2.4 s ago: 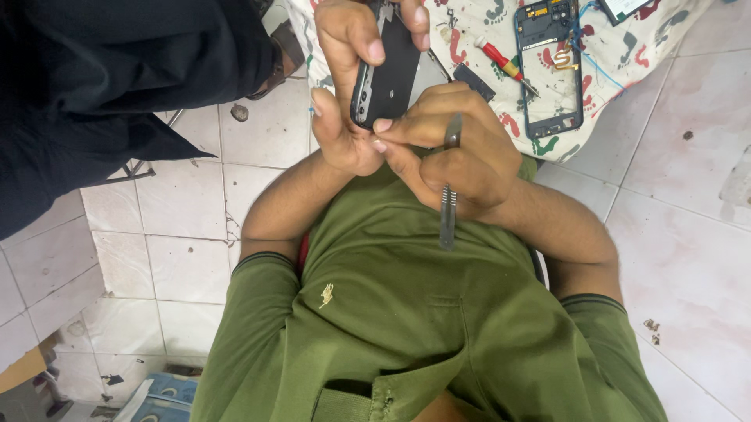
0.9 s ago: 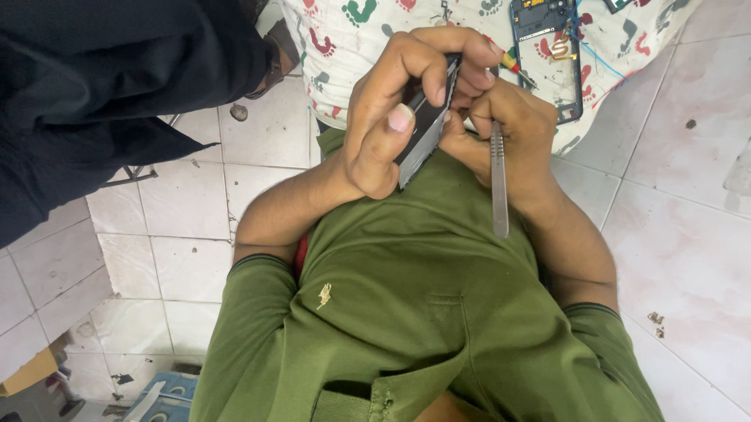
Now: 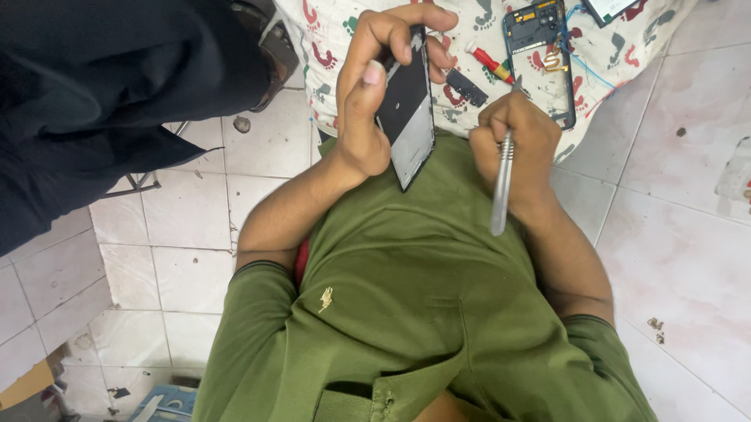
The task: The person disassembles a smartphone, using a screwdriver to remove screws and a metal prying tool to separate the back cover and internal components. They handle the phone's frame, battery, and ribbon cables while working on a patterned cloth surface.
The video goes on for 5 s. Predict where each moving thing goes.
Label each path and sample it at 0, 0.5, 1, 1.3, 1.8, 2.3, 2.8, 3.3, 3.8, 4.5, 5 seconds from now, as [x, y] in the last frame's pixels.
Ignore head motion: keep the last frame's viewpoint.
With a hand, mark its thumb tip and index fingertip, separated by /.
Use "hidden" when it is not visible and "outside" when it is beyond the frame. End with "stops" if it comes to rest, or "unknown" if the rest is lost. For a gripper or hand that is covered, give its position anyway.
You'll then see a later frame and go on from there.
metal scalpel: [506, 158] [476, 160] [469, 165] [468, 166] [486, 162] [469, 162] [472, 175] [496, 157] [484, 170] [484, 147] [477, 156]
left hand: [374, 69]/[406, 69] [366, 62]/[402, 62] [364, 41]/[404, 50] [375, 28]/[414, 35] [381, 32]/[417, 46] [390, 52]/[424, 52] [391, 45]/[424, 53] [385, 50]/[421, 53] [386, 48]/[420, 53] [388, 55]/[423, 56] [382, 32]/[420, 38]
right hand: [482, 120]/[501, 128] [435, 140]/[467, 142] [436, 144]/[462, 144] [436, 136]/[464, 145] [443, 133]/[475, 139] [438, 146]/[464, 147] [457, 161]/[473, 161] [451, 144]/[489, 144] [455, 146]/[476, 150] [443, 120]/[472, 128] [441, 121]/[473, 135]

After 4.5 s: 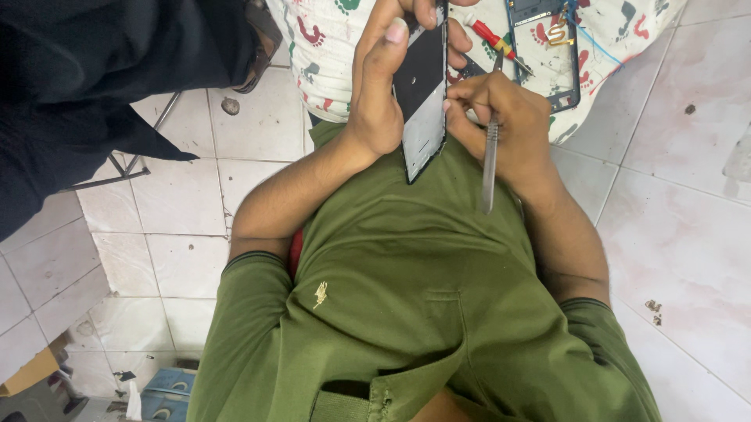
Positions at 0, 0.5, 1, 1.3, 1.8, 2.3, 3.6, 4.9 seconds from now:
silver and black phone chassis: [422, 90] [419, 87] [421, 87] [423, 88] [436, 95] [436, 97] [421, 84] [440, 144]
metal scalpel: [492, 135] [484, 144] [490, 128] [489, 133] [517, 94] [500, 98] [519, 103] [556, 127]
left hand: [393, 32]/[431, 34] [387, 6]/[428, 14] [386, 3]/[439, 11] [392, 6]/[445, 7] [415, 16]/[456, 27] [420, 20]/[462, 25] outside/[426, 10] [423, 29]/[500, 66]
right hand: [449, 105]/[481, 114] [446, 106]/[481, 122] [449, 100]/[487, 113] [449, 102]/[487, 110] [471, 56]/[513, 74] [469, 36]/[495, 63] [483, 68]/[514, 88] [527, 58]/[510, 26]

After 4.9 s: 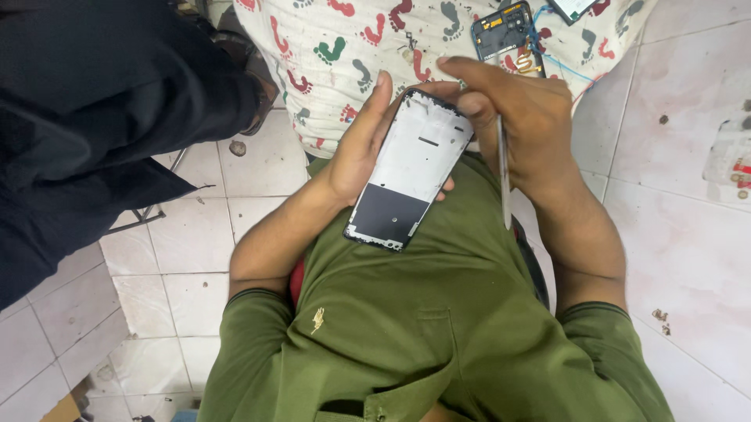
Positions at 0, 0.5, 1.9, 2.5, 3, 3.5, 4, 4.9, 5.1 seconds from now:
silver and black phone chassis: [408, 169] [407, 166] [412, 185] [411, 177] [419, 188] [407, 177] [410, 185] [431, 180] [419, 180]
metal scalpel: [502, 147] [479, 232] [492, 88] [476, 94] [492, 106] [466, 73] [472, 94] [518, 189] [499, 198]
left hand: [378, 73]/[456, 95] [368, 75]/[447, 88] [399, 101]/[462, 158] [373, 89]/[464, 147] [399, 84]/[485, 161] [386, 76]/[463, 140] [394, 82]/[470, 153] [368, 97]/[469, 95] [363, 102]/[460, 101]
right hand: [464, 91]/[451, 64] [428, 229]/[436, 206] [429, 121]/[462, 110] [421, 106]/[451, 107] [446, 114]/[448, 101] [421, 99]/[423, 95] [428, 107]/[430, 104] [494, 176]/[511, 148] [475, 184]/[498, 160]

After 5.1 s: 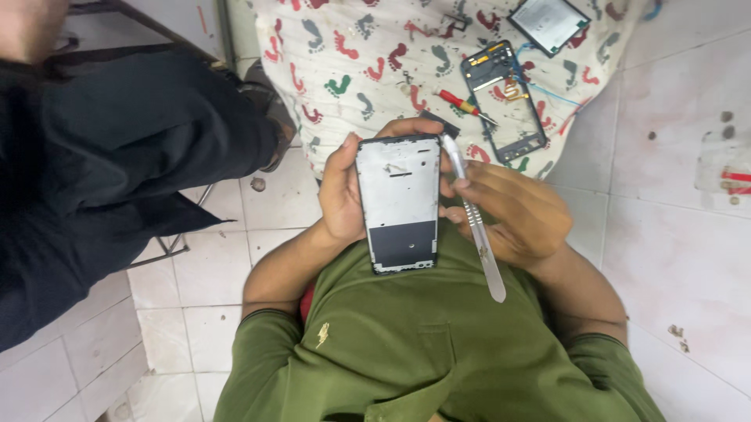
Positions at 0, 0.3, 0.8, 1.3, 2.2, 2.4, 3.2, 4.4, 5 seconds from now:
silver and black phone chassis: [400, 202] [391, 206] [397, 206] [391, 206] [399, 209] [402, 211] [404, 206] [412, 190] [418, 189]
metal scalpel: [473, 216] [504, 226] [480, 216] [482, 215] [472, 194] [469, 188] [451, 221] [427, 256] [426, 244]
left hand: [347, 134]/[433, 132] [339, 137]/[425, 133] [347, 151]/[426, 144] [341, 141]/[424, 146] [383, 125]/[451, 147] [384, 121]/[448, 146] [384, 115]/[439, 131] [404, 107]/[454, 144] [419, 114]/[464, 147]
right hand: [452, 204]/[469, 182] [479, 201]/[479, 188] [454, 194]/[467, 185] [449, 195]/[462, 185] [432, 179]/[435, 174] [429, 173]/[430, 168] [405, 215]/[407, 211] [384, 252]/[400, 256] [397, 260]/[391, 256]

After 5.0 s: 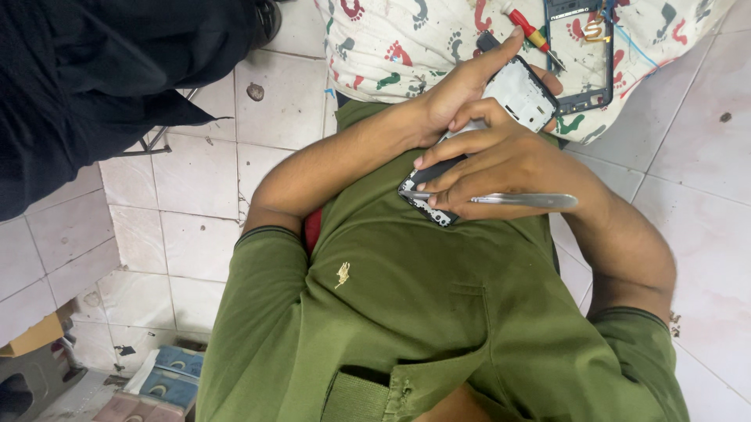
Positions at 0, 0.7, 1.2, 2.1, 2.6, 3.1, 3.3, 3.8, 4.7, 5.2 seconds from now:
metal scalpel: [488, 199] [491, 183] [487, 185] [489, 187] [490, 184] [488, 198] [480, 204] [475, 211] [491, 195] [475, 205]
left hand: [515, 30]/[556, 87] [512, 37]/[552, 93] [514, 42]/[523, 114] [513, 40]/[546, 100] [509, 43]/[491, 114] [514, 36]/[546, 95] [514, 36]/[544, 96] [516, 38]/[546, 98] [513, 46]/[548, 90] [521, 41]/[546, 98]
right hand: [447, 212]/[441, 206] [455, 205]/[443, 197] [454, 208]/[444, 199] [452, 214]/[449, 202] [454, 210]/[448, 198] [441, 212]/[441, 204] [439, 211]/[431, 204] [428, 211]/[423, 204] [450, 217]/[436, 208] [432, 209]/[425, 195]

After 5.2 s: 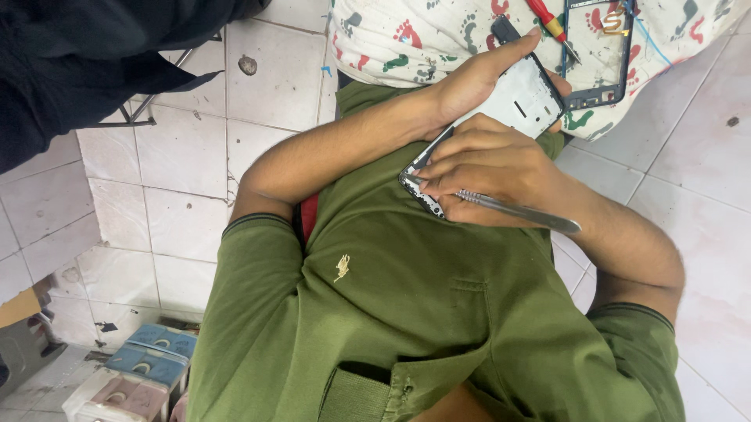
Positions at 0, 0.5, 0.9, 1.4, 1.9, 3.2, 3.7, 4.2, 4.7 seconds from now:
silver and black phone chassis: [485, 131] [489, 133] [488, 82] [461, 13] [435, 15] [406, 13] [399, 9] [400, 13] [391, 18]
metal scalpel: [487, 202] [501, 201] [549, 184] [511, 183] [567, 154] [523, 156] [526, 161] [534, 157] [525, 180]
left hand: [544, 27]/[564, 90] [548, 29]/[568, 94] outside/[540, 16] outside outside [229, 54]/outside [219, 8]/outside [232, 6]/outside [222, 1]/outside
right hand: [439, 203]/[435, 189] [457, 221]/[447, 205] [485, 178]/[476, 153] [463, 152]/[480, 169] [516, 118]/[557, 134] [480, 111]/[512, 145] [471, 121]/[514, 150] [463, 134]/[525, 153] [460, 140]/[512, 165]

